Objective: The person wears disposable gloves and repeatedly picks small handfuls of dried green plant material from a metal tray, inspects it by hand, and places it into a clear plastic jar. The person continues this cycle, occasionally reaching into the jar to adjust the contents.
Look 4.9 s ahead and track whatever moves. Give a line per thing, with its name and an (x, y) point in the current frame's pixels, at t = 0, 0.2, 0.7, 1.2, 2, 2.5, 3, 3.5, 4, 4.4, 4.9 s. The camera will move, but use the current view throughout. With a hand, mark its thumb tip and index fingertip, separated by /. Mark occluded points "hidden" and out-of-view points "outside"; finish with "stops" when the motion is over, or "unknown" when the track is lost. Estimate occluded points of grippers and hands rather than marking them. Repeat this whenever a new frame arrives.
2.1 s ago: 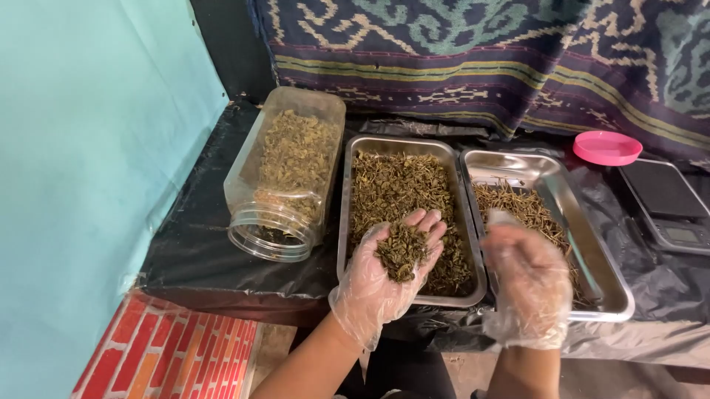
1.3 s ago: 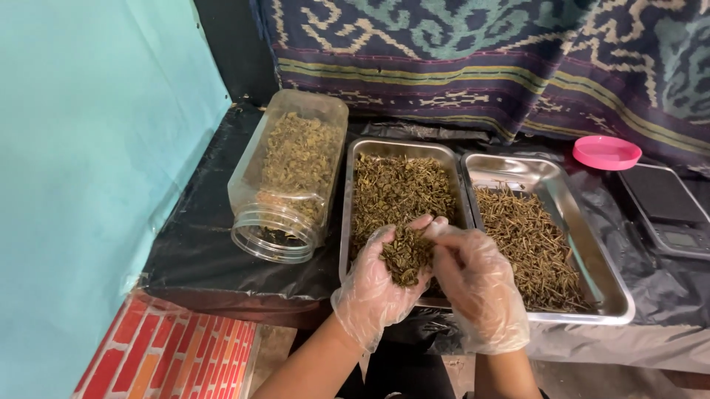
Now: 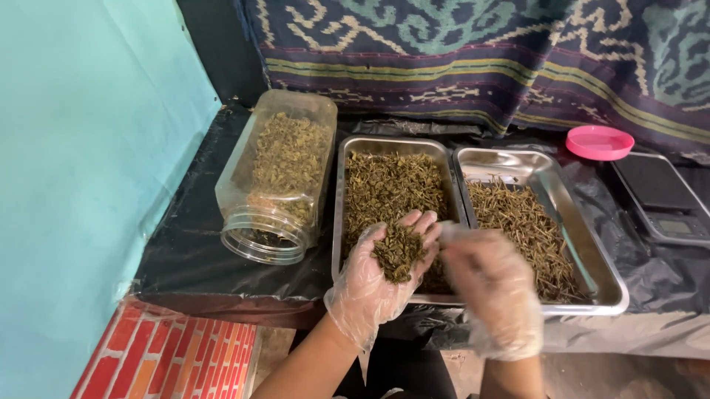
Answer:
left hand: (386, 226)/(417, 214) (387, 227)/(417, 215) (385, 226)/(417, 215) (386, 228)/(414, 215) (389, 226)/(418, 218) (391, 226)/(419, 218) (388, 227)/(418, 220) (389, 224)/(409, 222) (390, 229)/(404, 225) (388, 227)/(412, 221) (389, 228)/(405, 226)
right hand: (473, 218)/(505, 261) (426, 254)/(422, 240) (434, 251)/(435, 242) (424, 252)/(423, 231) (458, 254)/(458, 246) (444, 258)/(440, 241) (420, 254)/(421, 238) (480, 238)/(474, 242) (431, 247)/(417, 228) (428, 249)/(425, 241) (436, 252)/(424, 238)

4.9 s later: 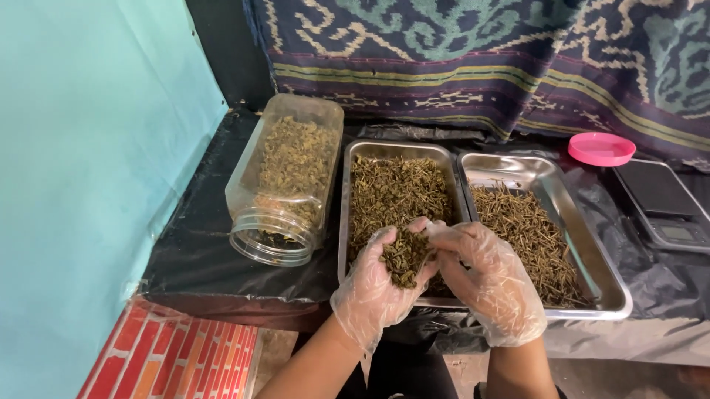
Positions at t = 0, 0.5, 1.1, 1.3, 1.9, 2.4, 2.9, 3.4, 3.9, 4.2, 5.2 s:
right hand: (444, 255)/(432, 241) (443, 264)/(433, 241) (445, 262)/(437, 264) (459, 262)/(457, 264) (437, 246)/(428, 230) (426, 245)/(421, 229) (433, 239)/(424, 226) (428, 244)/(415, 227) (427, 245)/(426, 229) (421, 247)/(417, 229) (427, 242)/(419, 233)

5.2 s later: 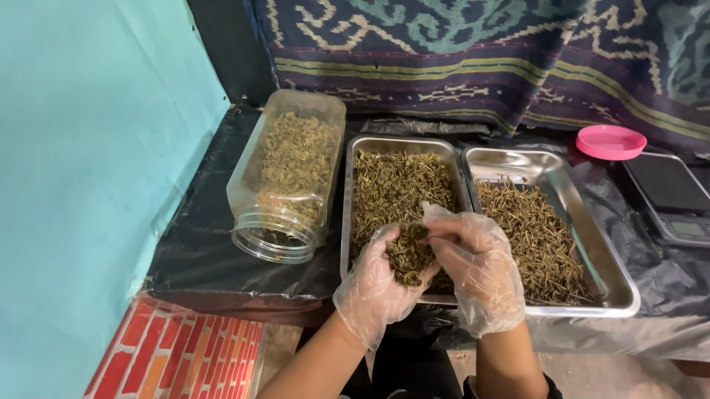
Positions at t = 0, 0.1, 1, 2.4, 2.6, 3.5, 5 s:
left hand: (397, 224)/(417, 225) (396, 225)/(416, 227) (401, 226)/(426, 222) (394, 225)/(407, 218) (391, 224)/(414, 210) stops
right hand: (427, 237)/(419, 227) (434, 238)/(426, 229) (443, 247)/(409, 241) (416, 246)/(406, 228) (455, 240)/(447, 223) (425, 265)/(416, 247) (500, 240)/(496, 239)

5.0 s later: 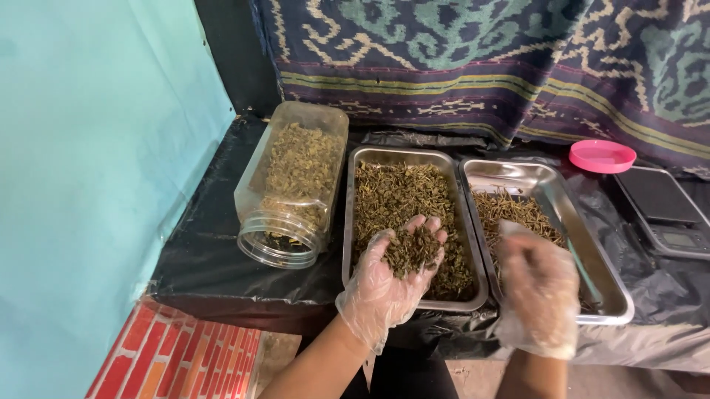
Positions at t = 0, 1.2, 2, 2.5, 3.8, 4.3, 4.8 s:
left hand: (394, 230)/(423, 218) (395, 239)/(412, 239) (405, 236)/(423, 227) (417, 247)/(422, 235) (401, 230)/(430, 224) (402, 234)/(405, 233) (401, 232)/(414, 235)
right hand: (500, 247)/(496, 246) (427, 248)/(427, 245) (447, 258)/(443, 230) (434, 241)/(428, 232) (496, 243)/(498, 238) (426, 247)/(424, 233) (432, 252)/(430, 251)

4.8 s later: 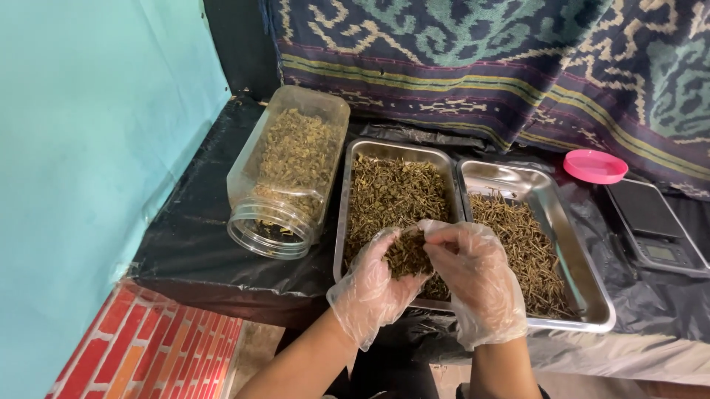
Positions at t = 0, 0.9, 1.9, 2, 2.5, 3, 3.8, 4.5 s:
handful of dried green leaves: (407, 253) (391, 259) (401, 241) (400, 233) (427, 231) (430, 243) (420, 241) (410, 229)
left hand: (396, 230)/(408, 233) (399, 228)/(413, 227) (390, 217)/(408, 211) (387, 209)/(407, 204) (409, 198)/(439, 190) (446, 205)/(443, 174) (457, 167)/(449, 163) (388, 202)/(408, 197)
right hand: (428, 253)/(425, 252) (400, 254)/(397, 251) (526, 269)/(491, 208) (511, 256)/(466, 208) (417, 236)/(428, 201) (388, 241)/(421, 214) (404, 246)/(431, 224) (430, 197)/(410, 195)

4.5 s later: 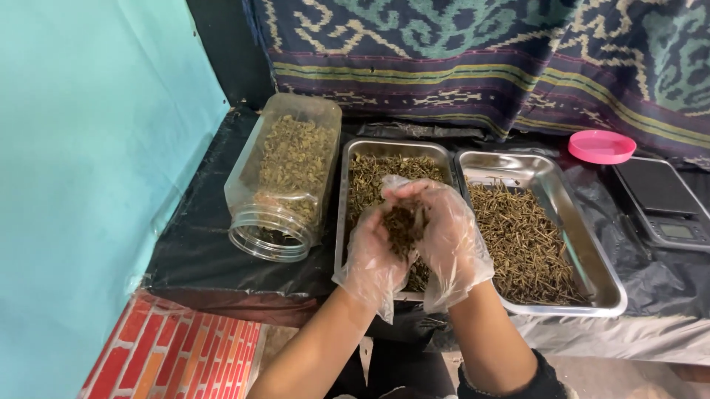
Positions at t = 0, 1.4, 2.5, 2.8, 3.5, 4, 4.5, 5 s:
handful of dried green leaves: (403, 226) (394, 246) stops
left hand: (382, 201)/(401, 194) (383, 222)/(411, 209) (389, 218)/(402, 223) (392, 213)/(399, 221) (387, 220)/(400, 225) (389, 221)/(411, 219) (389, 216)/(405, 219) (389, 222)/(420, 220)
right hand: (417, 193)/(397, 193) (420, 251)/(413, 238) (413, 232)/(409, 227) (420, 234)/(414, 232) (420, 237)/(416, 231) (427, 238)/(422, 235) (408, 242)/(391, 233) (411, 256)/(407, 242)

